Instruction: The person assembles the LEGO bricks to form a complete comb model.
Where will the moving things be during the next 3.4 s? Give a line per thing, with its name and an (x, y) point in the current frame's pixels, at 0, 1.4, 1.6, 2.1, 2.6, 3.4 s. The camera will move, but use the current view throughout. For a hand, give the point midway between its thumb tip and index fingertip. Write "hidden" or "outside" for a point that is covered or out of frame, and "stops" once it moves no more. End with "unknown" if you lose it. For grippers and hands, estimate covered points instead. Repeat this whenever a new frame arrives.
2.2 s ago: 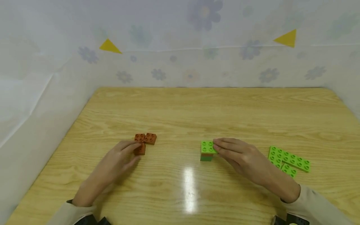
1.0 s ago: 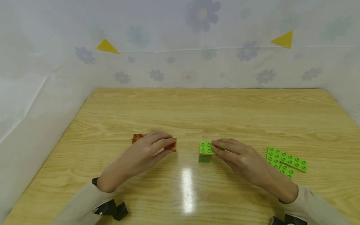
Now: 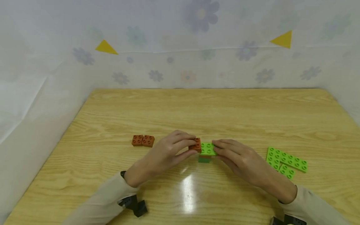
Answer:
brown square brick: (195, 145) (205, 147) stops
left hand: (199, 149) (205, 152) (205, 153) (204, 154) (205, 154) (207, 147)

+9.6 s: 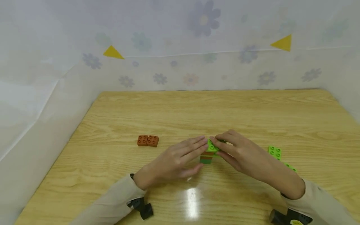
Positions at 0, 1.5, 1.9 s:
left hand: (206, 156) (200, 150) (169, 143)
right hand: (215, 146) (222, 151) (222, 151)

